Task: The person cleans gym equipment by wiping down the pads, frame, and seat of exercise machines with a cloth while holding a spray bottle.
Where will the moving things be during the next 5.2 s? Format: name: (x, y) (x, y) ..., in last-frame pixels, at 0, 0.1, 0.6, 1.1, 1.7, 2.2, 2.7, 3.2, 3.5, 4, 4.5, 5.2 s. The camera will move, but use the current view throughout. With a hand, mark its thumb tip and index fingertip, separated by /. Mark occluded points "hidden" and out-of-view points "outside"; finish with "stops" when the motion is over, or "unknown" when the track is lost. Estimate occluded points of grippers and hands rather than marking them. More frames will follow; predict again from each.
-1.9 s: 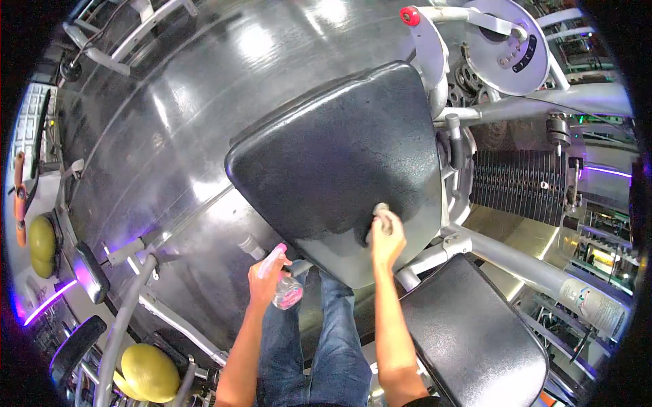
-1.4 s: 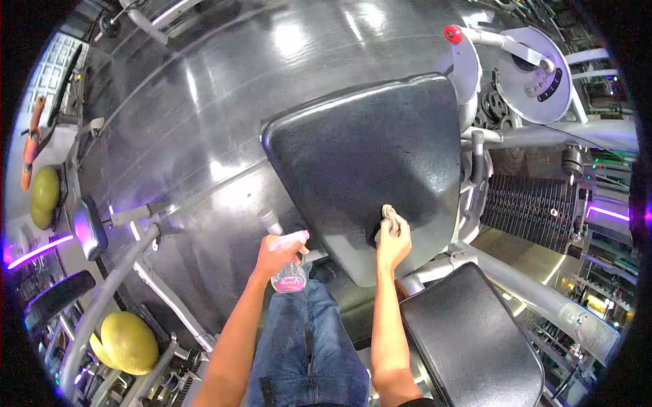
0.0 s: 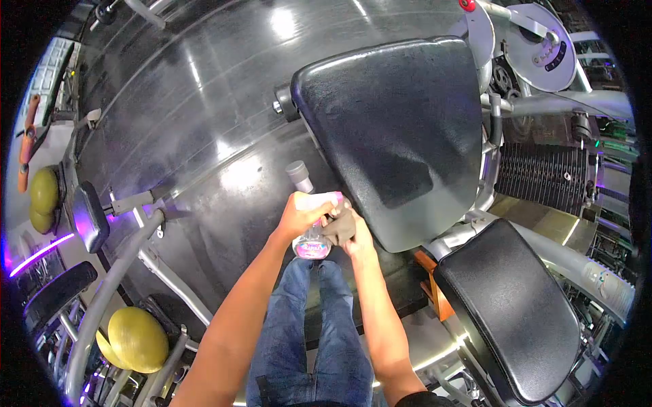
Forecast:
clear spray bottle with pink nozzle: (313, 232) (313, 231) (314, 232) (315, 233) (319, 234) (322, 235) (330, 245) (330, 245) (328, 245) (331, 244) stops
beige cleaning cloth: (340, 226) (342, 222) (363, 248) (363, 251) (375, 213) (379, 226) (394, 244) (364, 255) (360, 257) (381, 262) (396, 237) (391, 225)
left hand: (332, 202)/(337, 201) (333, 200)/(336, 198) (332, 198)/(333, 199) (328, 195)/(331, 201) (335, 194)/(334, 196) (334, 198)/(332, 204) (356, 214)/(348, 220) (355, 213)/(347, 220) stops
right hand: (345, 202)/(334, 200) (346, 199)/(337, 198) (374, 238)/(366, 232) (376, 242)/(368, 234) (369, 213)/(378, 203) (374, 229)/(381, 218) (390, 245)/(398, 236) (385, 250)/(378, 246) (375, 245)/(365, 240) (400, 249)/(401, 253) (395, 227)/(401, 226) (381, 231)/(388, 219)

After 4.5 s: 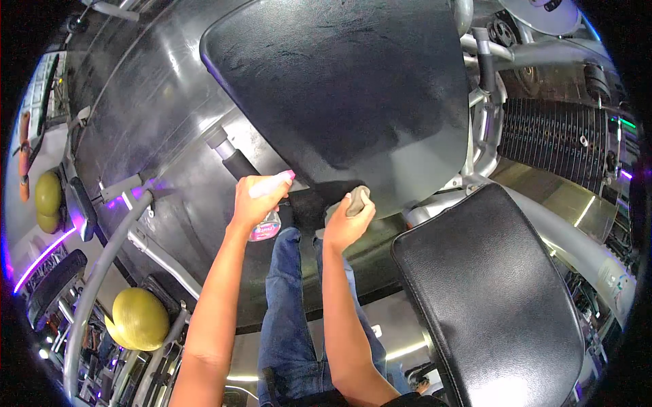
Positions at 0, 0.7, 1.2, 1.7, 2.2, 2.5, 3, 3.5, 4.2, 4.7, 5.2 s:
clear spray bottle with pink nozzle: (265, 214) (268, 212) (267, 212) (267, 207) (289, 208) (303, 213) (312, 217) (306, 227) (317, 223) (330, 220) (375, 196)
beige cleaning cloth: (352, 203) (342, 190) (314, 171) (390, 144) (401, 137) (366, 163) (414, 139) (407, 156) (387, 169) (453, 140) (435, 132)
left hand: (288, 180)/(285, 188) (288, 178)/(284, 188) (286, 184)/(284, 190) (286, 183)/(284, 191) (294, 190)/(298, 192) (309, 194)/(313, 199) (321, 198)/(322, 204) (318, 207)/(317, 212) (331, 203)/(327, 212) (345, 198)/(344, 206) (391, 182)/(390, 187)
right hand: (349, 192)/(360, 191) (330, 196)/(338, 181) (307, 173)/(315, 157) (384, 164)/(369, 153) (393, 158)/(380, 143) (356, 181)/(343, 181) (407, 158)/(393, 149) (410, 172)/(399, 174) (370, 193)/(363, 191) (453, 155)/(443, 150) (427, 149)/(422, 135)

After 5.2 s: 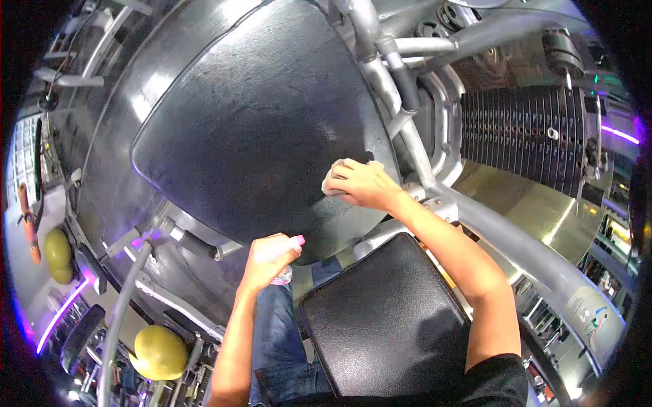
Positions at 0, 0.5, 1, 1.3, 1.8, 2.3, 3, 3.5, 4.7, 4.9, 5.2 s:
clear spray bottle with pink nozzle: (280, 264) (295, 260) (284, 255) (285, 256) (284, 256) (280, 255) (235, 324) (213, 388) (301, 370) stops
beige cleaning cloth: (348, 178) (385, 197) (395, 147) (393, 182) (393, 223) (393, 138) (404, 198) (438, 384) (388, 230) (391, 268) (416, 250)
left hand: (293, 249)/(296, 251) (317, 247)/(311, 250) (305, 244)/(301, 246) (305, 244)/(300, 246) (300, 244)/(299, 247) (296, 243)/(295, 246) (250, 310)/(249, 309) (226, 391)/(237, 382) (324, 358)/(313, 353) (330, 356)/(312, 350) (332, 359)/(314, 351)
right hand: (344, 197)/(332, 187) (384, 210)/(373, 205) (395, 165)/(390, 151) (392, 198)/(388, 186) (397, 208)/(387, 212) (399, 113)/(401, 112) (404, 200)/(402, 183) (428, 391)/(430, 362) (388, 231)/(385, 217) (399, 272)/(386, 260) (420, 257)/(408, 244)

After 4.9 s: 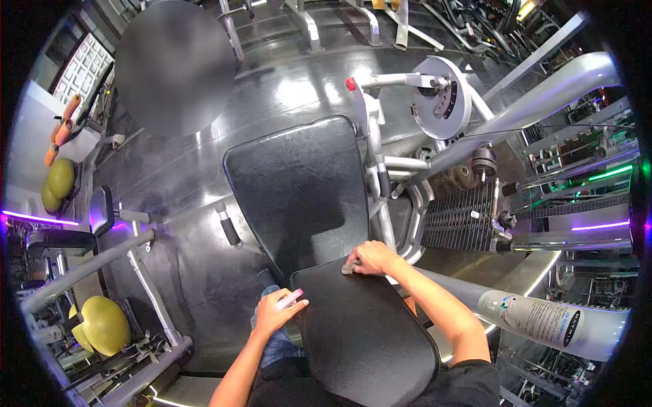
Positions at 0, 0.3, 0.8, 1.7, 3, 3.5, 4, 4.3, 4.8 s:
clear spray bottle with pink nozzle: (283, 307) (282, 309) (282, 307) (255, 294) (231, 307) (225, 314) (228, 315) stops
beige cleaning cloth: (352, 265) (368, 258) (348, 279) (359, 267) (310, 274) (307, 282) (331, 286) (317, 300) (324, 283)
left hand: (306, 299)/(293, 300) (306, 301)/(293, 302) (307, 298)/(294, 300) (276, 279)/(272, 285) (247, 292)/(245, 296) (239, 297)/(240, 300) (242, 300)/(244, 302) (247, 301)/(247, 305) (250, 301)/(246, 305)
right hand: (357, 266)/(351, 260) (370, 261)/(364, 254) (353, 282)/(345, 275) (357, 273)/(355, 265) (294, 291)/(293, 287) (286, 291)/(292, 286) (326, 279)/(322, 276) (314, 305)/(312, 296) (320, 282)/(326, 275)

